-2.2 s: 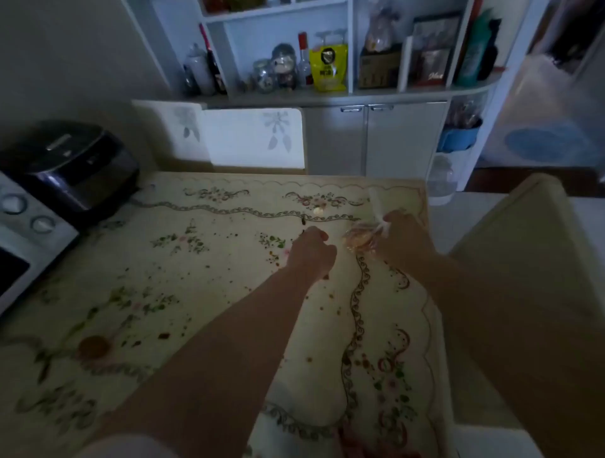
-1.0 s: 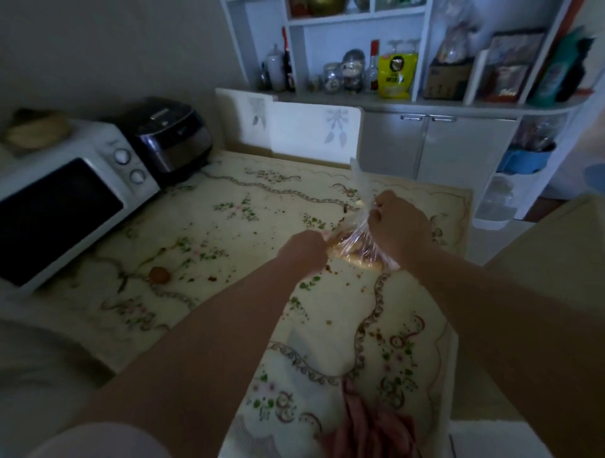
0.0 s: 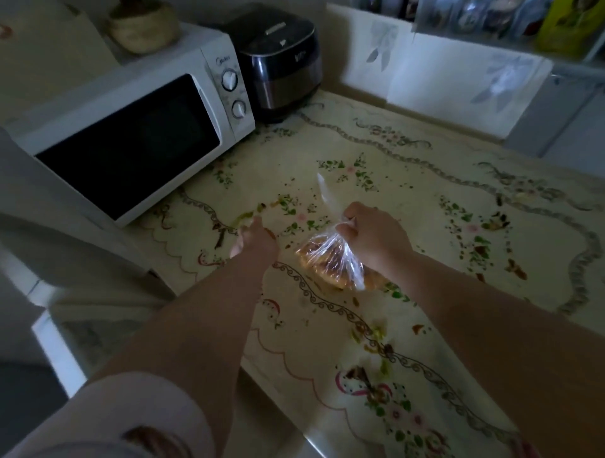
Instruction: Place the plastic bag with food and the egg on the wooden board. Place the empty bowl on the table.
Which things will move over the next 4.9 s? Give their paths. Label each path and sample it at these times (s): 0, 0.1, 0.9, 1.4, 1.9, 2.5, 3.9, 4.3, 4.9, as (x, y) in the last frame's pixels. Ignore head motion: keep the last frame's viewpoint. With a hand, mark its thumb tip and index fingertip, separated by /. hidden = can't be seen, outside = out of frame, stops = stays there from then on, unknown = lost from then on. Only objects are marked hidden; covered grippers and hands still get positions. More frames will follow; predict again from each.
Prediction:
clear plastic bag of food: (333, 258) (328, 252) (361, 297) outside hidden hidden hidden hidden hidden
brown egg: (268, 234) (269, 234) (270, 233) outside hidden hidden hidden hidden hidden
left hand: (267, 238)/(253, 214) (265, 235)/(257, 216) (280, 239)/(263, 234) outside unknown
right hand: (342, 217)/(345, 214) (337, 215)/(339, 212) (349, 228)/(353, 228) outside unknown

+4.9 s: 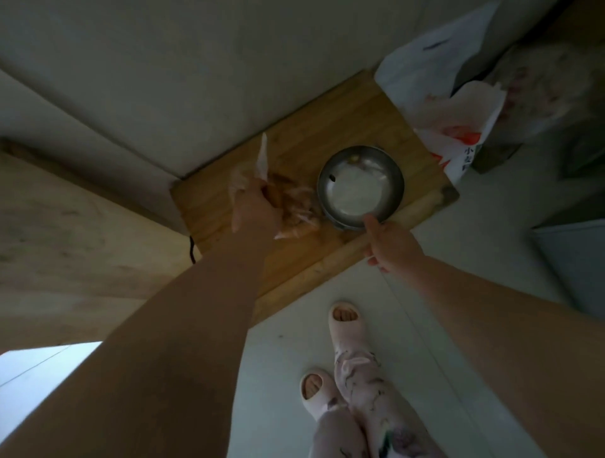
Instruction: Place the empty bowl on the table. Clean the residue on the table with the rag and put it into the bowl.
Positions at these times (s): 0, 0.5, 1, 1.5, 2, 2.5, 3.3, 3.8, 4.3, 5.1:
brown egg: (273, 195) (284, 196) (287, 203) (288, 233) hidden hidden hidden hidden hidden hidden
steel bowl with blue outside: (360, 188) (361, 190) (386, 195) (423, 252) outside hidden hidden hidden hidden hidden
left hand: (276, 203)/(262, 182) (289, 210)/(273, 176) (277, 178)/(276, 183) (265, 295)/(273, 298) outside unknown
right hand: (366, 212)/(364, 246) (376, 224)/(370, 230) (401, 238)/(390, 242) (449, 304)/(433, 303) outside unknown

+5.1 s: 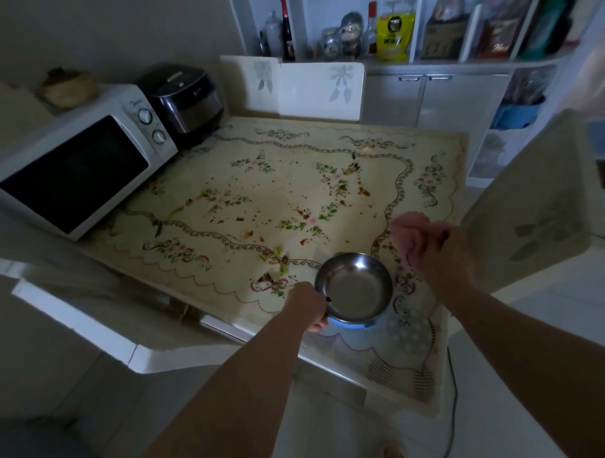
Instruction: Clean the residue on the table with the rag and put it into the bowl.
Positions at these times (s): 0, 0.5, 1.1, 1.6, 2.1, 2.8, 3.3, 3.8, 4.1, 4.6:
steel bowl with blue outside: (354, 289) (370, 275) stops
pink rag: (414, 237) (342, 239) (195, 252) (142, 261) (124, 253) (142, 222) (198, 207) (219, 218) (161, 221) (177, 187)
pile of food scraps: (180, 208) (180, 208) (180, 208) (180, 208) (180, 208) (180, 208) (206, 224) (231, 226) stops
left hand: (319, 296)/(321, 304) (303, 252)/(306, 271) (175, 214)/(182, 215) (138, 234)/(145, 231) (122, 248)/(117, 243) (148, 231)/(143, 218) (196, 219)/(204, 201) (211, 218)/(223, 214) (171, 226)/(167, 225) (190, 192)/(181, 183)
right hand: (428, 232)/(422, 232) (354, 226)/(354, 232) (199, 228)/(207, 232) (155, 236)/(153, 235) (182, 239)/(177, 239) (189, 250)/(188, 238) (218, 233)/(215, 220) (234, 236)/(231, 226) (227, 232)/(223, 226) (241, 212)/(235, 199)

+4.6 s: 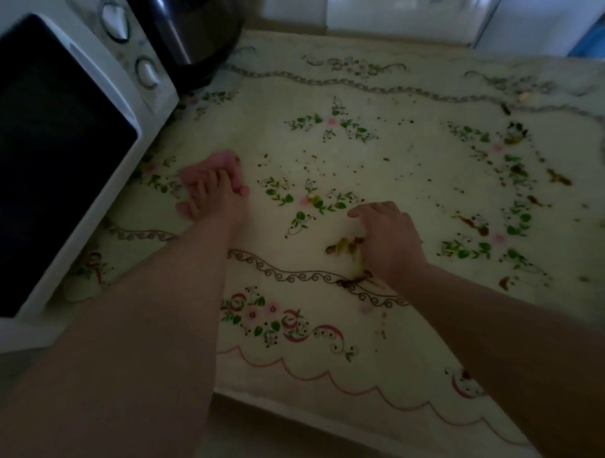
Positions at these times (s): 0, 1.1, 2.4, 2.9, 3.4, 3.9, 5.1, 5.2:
steel bowl with blue outside: outside outside outside outside outside outside (600, 273) (590, 264)
pink rag: (212, 176) (404, 228) (379, 263) (474, 278) (327, 295) (440, 302) (408, 276) (411, 249)
pile of food scraps: (348, 253) (416, 285) (437, 304) (510, 315) (511, 310) stops
left hand: (242, 186)/(216, 168) (404, 258)/(416, 229) (392, 292)/(374, 260) (487, 307)/(457, 292) (353, 320)/(334, 312) (475, 322)/(426, 306) (424, 283)/(409, 281) (429, 264)/(410, 254)
right hand: (379, 233)/(353, 204) (504, 272)/(481, 244) (547, 308)/(522, 296) (604, 315)/(573, 307) outside/(574, 288) outside outside outside

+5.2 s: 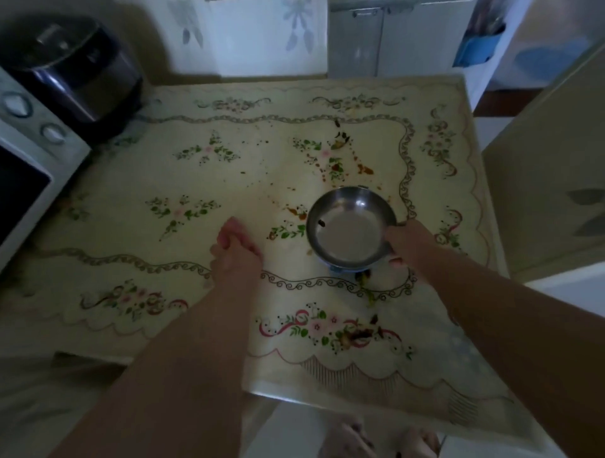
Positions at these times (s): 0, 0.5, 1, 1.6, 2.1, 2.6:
steel bowl with blue outside: (351, 229) (394, 205) (450, 244) (506, 298) (477, 299) (548, 316)
pink rag: (235, 236) (309, 208) (368, 248) (399, 296) (365, 307) (332, 317)
pile of food scraps: (363, 286) (363, 286) (370, 284) (407, 340) (398, 339) (406, 336)
left hand: (247, 245)/(242, 241) (306, 225)/(304, 203) (352, 273)/(372, 243) (400, 296)/(409, 279) unknown
right hand: (384, 232)/(385, 235) (423, 231)/(420, 229) (467, 261)/(464, 259) (519, 298)/(506, 296) (494, 287)/(488, 293) (542, 311)/(530, 320)

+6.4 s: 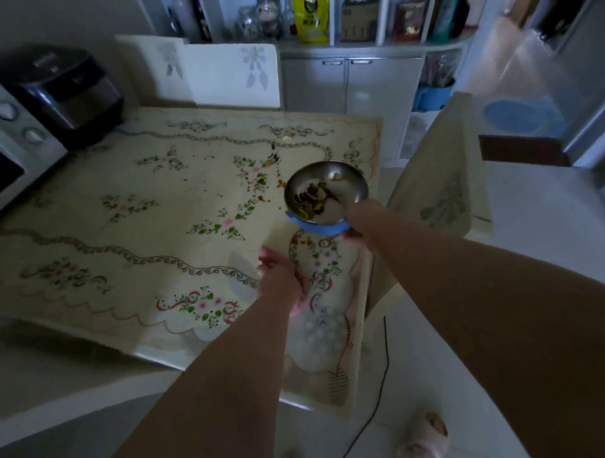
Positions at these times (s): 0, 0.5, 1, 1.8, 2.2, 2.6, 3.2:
steel bowl with blue outside: (325, 196) (343, 182) (343, 153) (328, 148) (338, 131) (339, 123) (323, 131)
pink rag: hidden hidden (295, 226) (307, 232) (322, 179) (340, 158) (317, 184)
pile of food scraps: (312, 200) (334, 192) (335, 161) (323, 156) (335, 139) (335, 129) (319, 138)
right hand: (345, 207)/(346, 209) (367, 186)/(368, 186) (364, 151)/(359, 157) (347, 142)/(344, 148) (357, 127)/(352, 133) (354, 123)/(357, 123) (342, 130)/(340, 135)

